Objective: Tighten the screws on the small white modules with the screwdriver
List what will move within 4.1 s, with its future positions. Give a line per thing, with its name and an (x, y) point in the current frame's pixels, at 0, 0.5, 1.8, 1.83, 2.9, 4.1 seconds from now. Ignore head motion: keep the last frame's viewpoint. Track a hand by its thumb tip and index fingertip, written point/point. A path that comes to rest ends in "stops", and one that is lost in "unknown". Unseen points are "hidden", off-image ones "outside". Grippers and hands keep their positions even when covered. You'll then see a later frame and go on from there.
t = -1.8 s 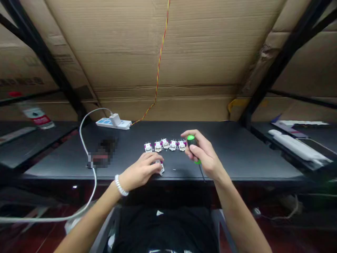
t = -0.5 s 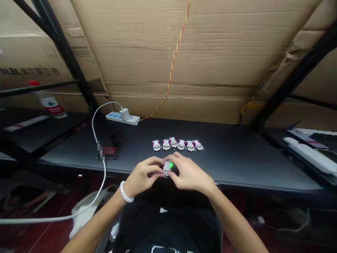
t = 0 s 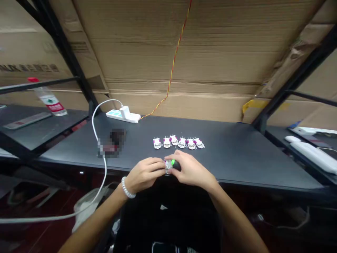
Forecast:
left hand: (159, 170)/(168, 174) (163, 170)/(167, 174) (160, 167)/(163, 173) (161, 167)/(163, 173) (159, 168)/(161, 172) (161, 162)/(160, 165)

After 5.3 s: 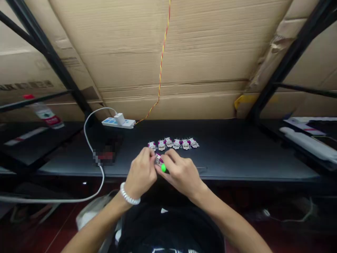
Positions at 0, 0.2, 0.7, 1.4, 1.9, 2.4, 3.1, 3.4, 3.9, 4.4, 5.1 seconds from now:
green and black screwdriver: (166, 169) (166, 169) (166, 171) (169, 169) (169, 169) (175, 168) (176, 167) (181, 164) (187, 155) (175, 164) (175, 164)
small white and purple module: (158, 160) (158, 160) (157, 156) (159, 155) (160, 154) (160, 155) (161, 154) (163, 154) (168, 154) (162, 153) (163, 157)
left hand: (152, 157)/(154, 161) (152, 155)/(153, 161) (157, 155)/(153, 161) (156, 156)/(157, 156) (156, 155)/(158, 157) (160, 154)/(158, 159) (161, 153)/(158, 160) (160, 153)/(157, 162) (167, 162)/(166, 153) (161, 160)/(161, 153) (167, 161)/(165, 155)
right hand: (158, 163)/(162, 163) (158, 162)/(160, 161) (163, 160)/(159, 158) (164, 158)/(161, 157) (165, 159)/(161, 157) (166, 158)/(162, 155) (167, 158)/(161, 155) (164, 157)/(163, 154) (167, 157)/(170, 150) (163, 159)/(160, 160) (173, 157)/(166, 157)

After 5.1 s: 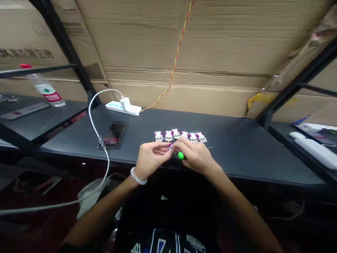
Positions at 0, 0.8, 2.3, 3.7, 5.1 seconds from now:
small white and purple module: (171, 148) (169, 148) (168, 145) (167, 147) (173, 158)
right hand: (181, 148)/(174, 148) (179, 149)/(174, 150) (174, 148)/(170, 148) (174, 148)/(170, 149) (180, 150)/(172, 150)

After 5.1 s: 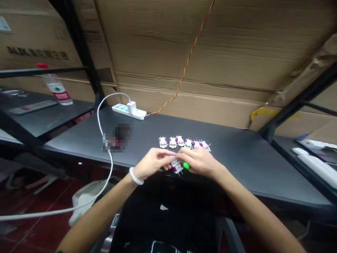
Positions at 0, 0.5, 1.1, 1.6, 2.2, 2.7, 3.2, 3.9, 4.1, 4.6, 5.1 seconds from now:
green and black screwdriver: (187, 166) (192, 165) (188, 158) (188, 162) (190, 162) (188, 156) (188, 156) (189, 157) (188, 157) (197, 156) (200, 155)
left hand: (178, 158)/(179, 157) (179, 161)/(178, 162) (178, 158)/(177, 158) (178, 159)/(177, 158) (179, 160)/(174, 165) (178, 158)/(176, 161) (178, 157)/(175, 162) (177, 158)/(179, 158) (178, 159)/(178, 159) (177, 158)/(178, 155) (177, 158)/(177, 154)
right hand: (185, 158)/(176, 157) (181, 160)/(173, 158) (177, 157)/(174, 156) (182, 158)/(176, 159) (186, 160)/(176, 162) (177, 156)/(176, 158) (178, 156)/(177, 158) (178, 156)/(178, 158) (178, 156)/(178, 158) (184, 152)/(184, 155) (188, 152)/(187, 154)

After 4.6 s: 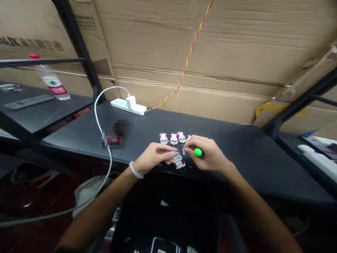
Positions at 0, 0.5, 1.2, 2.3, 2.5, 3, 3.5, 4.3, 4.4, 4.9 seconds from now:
green and black screwdriver: (200, 153) (203, 153) (199, 153) (277, 149) (277, 146) (268, 147) (260, 144) (239, 152) (224, 153) (192, 156)
small white and purple module: (178, 160) (179, 160) (176, 155) (198, 163) stops
tiny metal terminal piece: (184, 152) (187, 151) (190, 156) (186, 159) (186, 159) (186, 159) (184, 158) (186, 158) (187, 158) (190, 154)
left hand: (179, 155)/(179, 151) (179, 155)/(179, 151) (173, 152)/(173, 149) (178, 149)/(176, 143) (173, 155)/(179, 149) (182, 159)/(187, 158) (179, 154)/(187, 161) (181, 154)/(186, 157) (180, 156)/(188, 155) (181, 157)/(188, 153)
right hand: (186, 150)/(186, 152) (190, 149)/(189, 151) (193, 154)/(191, 157) (262, 151)/(262, 139) (265, 148)/(275, 132) (249, 146)/(263, 126) (241, 146)/(250, 127) (225, 151)/(217, 140) (214, 151)/(205, 145) (190, 157)/(188, 156)

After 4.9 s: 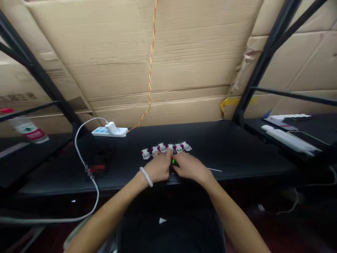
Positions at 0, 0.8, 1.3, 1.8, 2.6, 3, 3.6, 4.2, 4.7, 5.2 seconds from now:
green and black screwdriver: (175, 163) (182, 159) (182, 173) (178, 173) (170, 170) (168, 171) (168, 172) (168, 172) (169, 171) (175, 150)
tiny metal terminal piece: (170, 162) (168, 153) (164, 161) (165, 158) hidden hidden hidden hidden hidden hidden
left hand: (166, 167)/(172, 161) (167, 153)/(168, 154) (163, 160)/(163, 161) (165, 160)/(165, 162) (156, 166)/(158, 169) (157, 168)/(159, 170) (155, 170)/(160, 171) (155, 171)/(160, 171) (156, 173)/(160, 173) (159, 173)/(160, 174)
right hand: (173, 165)/(172, 164) (172, 156)/(169, 159) (170, 165)/(167, 169) (168, 163)/(170, 171) (161, 170)/(160, 171) (162, 171)/(162, 172) (163, 173)/(161, 173) (163, 173)/(161, 172) (162, 173)/(161, 172) (172, 151)/(175, 135)

